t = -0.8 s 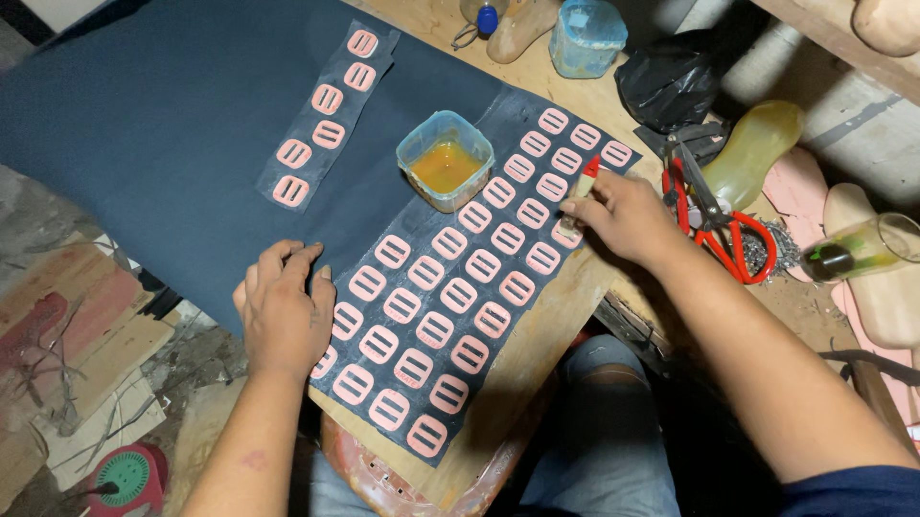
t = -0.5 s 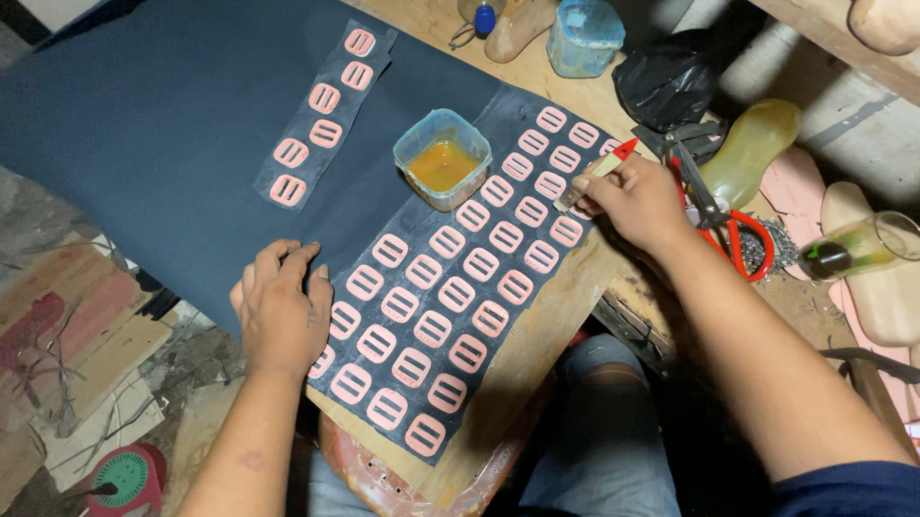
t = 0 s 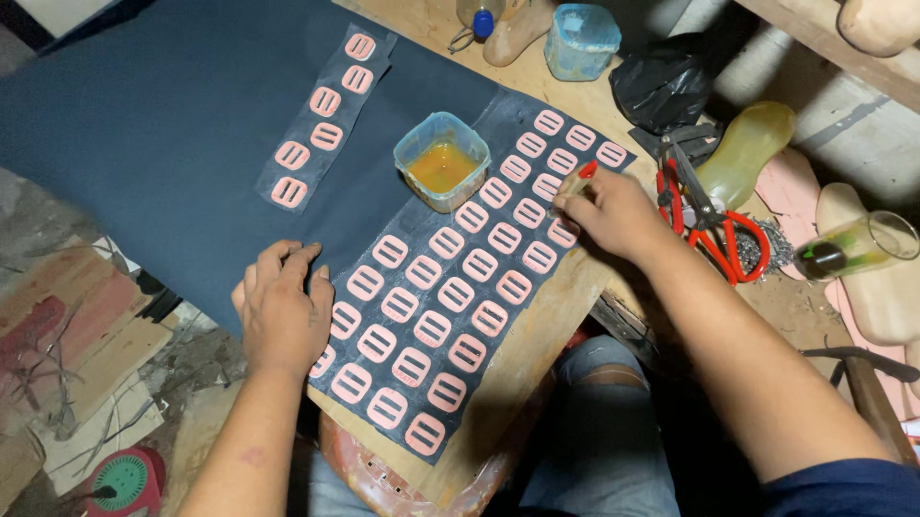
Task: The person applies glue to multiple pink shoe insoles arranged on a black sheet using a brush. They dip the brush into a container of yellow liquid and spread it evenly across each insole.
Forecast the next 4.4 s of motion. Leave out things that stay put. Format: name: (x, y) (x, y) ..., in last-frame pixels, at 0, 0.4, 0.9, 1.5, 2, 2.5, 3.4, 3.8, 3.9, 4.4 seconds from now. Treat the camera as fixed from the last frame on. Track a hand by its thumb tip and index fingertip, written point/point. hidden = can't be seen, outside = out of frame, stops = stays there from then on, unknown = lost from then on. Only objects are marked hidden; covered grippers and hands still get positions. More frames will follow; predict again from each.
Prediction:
small glue brush with red-tipped handle: (576, 184) (592, 240) (612, 237) (607, 255) (602, 247) (493, 138) (597, 263) (599, 277) (601, 267) (597, 254)
right hand: (563, 205)/(563, 196) (584, 252)/(575, 245) (595, 247)/(597, 234) (581, 246)/(594, 261) (577, 245)/(589, 259) (494, 159)/(489, 138) (584, 269)/(587, 258) (589, 278)/(591, 270) (588, 276)/(587, 268) (583, 262)/(582, 253)

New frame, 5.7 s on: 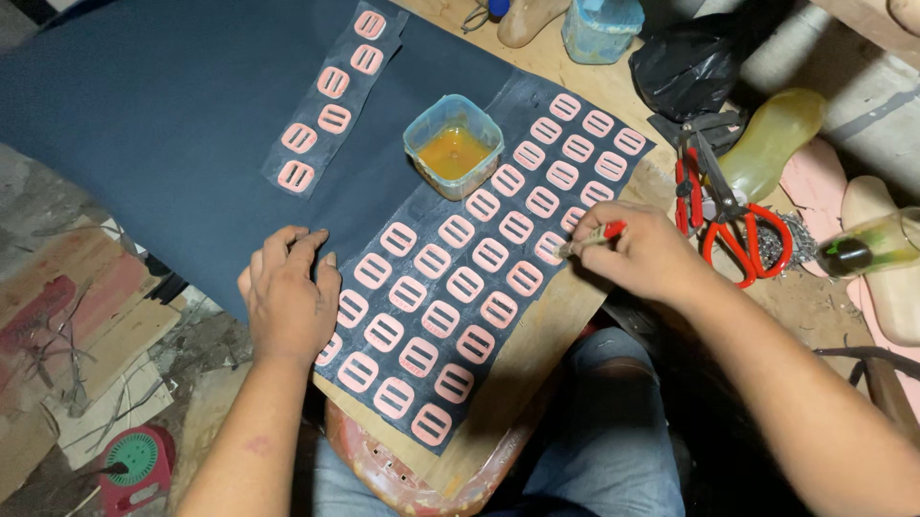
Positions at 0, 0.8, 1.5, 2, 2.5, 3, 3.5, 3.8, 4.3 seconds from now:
small glue brush with red-tipped handle: (592, 238) (494, 112) (583, 196) (566, 220) (592, 256) (593, 232) (576, 210) (588, 234) (588, 262)
right hand: (580, 250)/(579, 241) (484, 127)/(494, 116) (562, 202)/(576, 201) (552, 236)/(561, 228) (578, 262)/(576, 251) (574, 237)/(576, 236) (560, 220)/(559, 211) (577, 248)/(573, 240) (580, 268)/(570, 263)

